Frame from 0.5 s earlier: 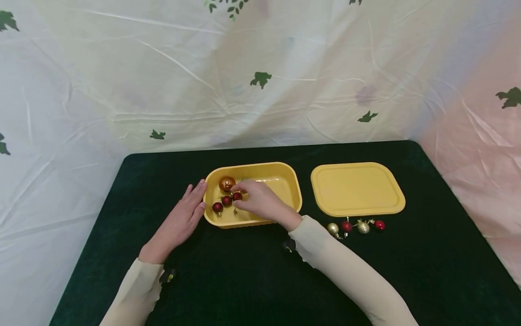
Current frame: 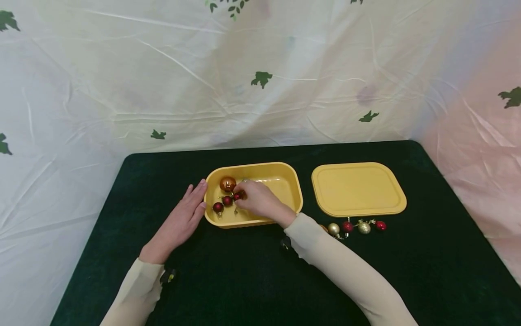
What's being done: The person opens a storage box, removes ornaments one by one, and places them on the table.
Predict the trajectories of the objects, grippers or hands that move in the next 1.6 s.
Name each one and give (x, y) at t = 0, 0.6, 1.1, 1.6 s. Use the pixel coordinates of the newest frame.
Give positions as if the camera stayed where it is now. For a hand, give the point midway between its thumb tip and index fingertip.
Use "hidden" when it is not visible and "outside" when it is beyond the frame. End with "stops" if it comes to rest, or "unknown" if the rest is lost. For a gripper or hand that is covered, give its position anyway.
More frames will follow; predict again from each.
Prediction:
small shiny red ball ornament: (238, 197) (238, 197) (242, 193) (248, 191)
right hand: (235, 197) (237, 196) (242, 192) (249, 190)

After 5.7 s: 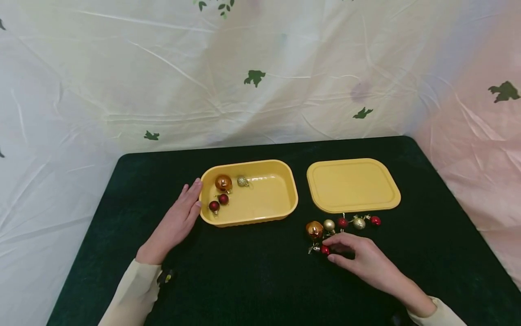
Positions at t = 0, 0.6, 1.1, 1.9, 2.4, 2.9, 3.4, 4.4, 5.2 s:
right hand: (327, 251) (325, 254) (324, 255) (331, 242) (326, 223) (305, 208) (276, 196) (224, 200) (217, 200)

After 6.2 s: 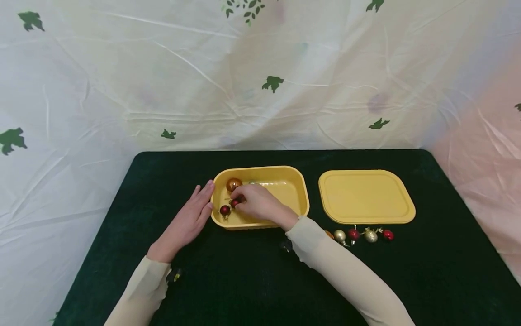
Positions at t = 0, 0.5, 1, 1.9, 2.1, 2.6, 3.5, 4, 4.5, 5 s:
small dark red ball ornament: (235, 203) (239, 199) (245, 202) (272, 209) (281, 212) (295, 219) (321, 235) (334, 241) (344, 248) (350, 258)
right hand: (233, 203) (237, 199) (244, 202) (271, 210) (281, 213) (295, 220) (322, 236) (334, 240) (344, 248) (350, 259)

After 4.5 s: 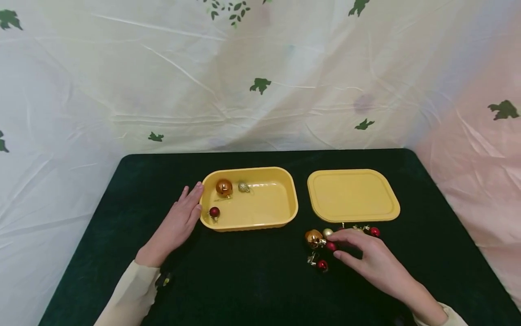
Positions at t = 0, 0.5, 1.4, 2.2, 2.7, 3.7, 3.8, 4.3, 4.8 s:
small dark red ball ornament: (331, 246) (338, 256) (341, 260) stops
right hand: (332, 246) (338, 257) (339, 260) (339, 242) (309, 229) (255, 212) (251, 211) (232, 210) (219, 209)

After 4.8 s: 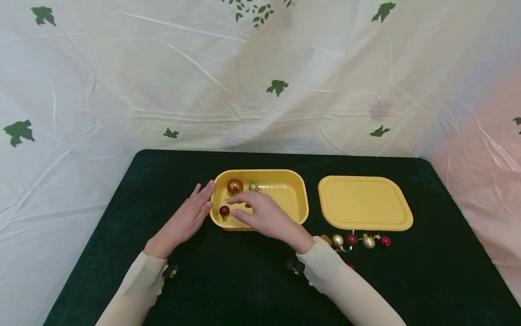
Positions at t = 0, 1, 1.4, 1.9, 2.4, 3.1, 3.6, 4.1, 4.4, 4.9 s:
small dark red ball ornament: (224, 210) (224, 211) (226, 213) (226, 213) (227, 213) (233, 206) (239, 206) (256, 208) (268, 209) (289, 211)
right hand: (231, 208) (221, 211) (225, 213) (223, 213) (223, 213) (230, 207) (237, 207) (253, 209) (265, 210) (286, 212)

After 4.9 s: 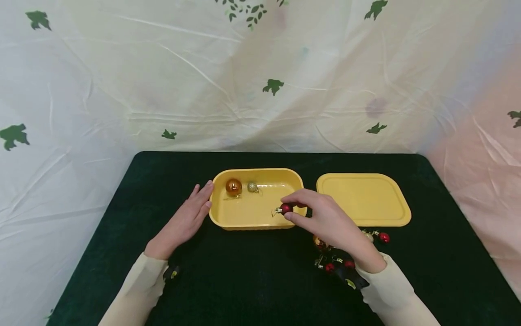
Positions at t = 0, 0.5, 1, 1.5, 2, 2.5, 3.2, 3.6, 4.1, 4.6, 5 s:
small dark red ball ornament: (286, 209) (304, 214) (319, 218) (331, 220) (348, 225) (359, 233) (365, 244) (369, 252) (367, 257) stops
right hand: (283, 210) (301, 214) (316, 218) (327, 221) (345, 225) (355, 232) (362, 242) (365, 249) (363, 255) (361, 257) (361, 258)

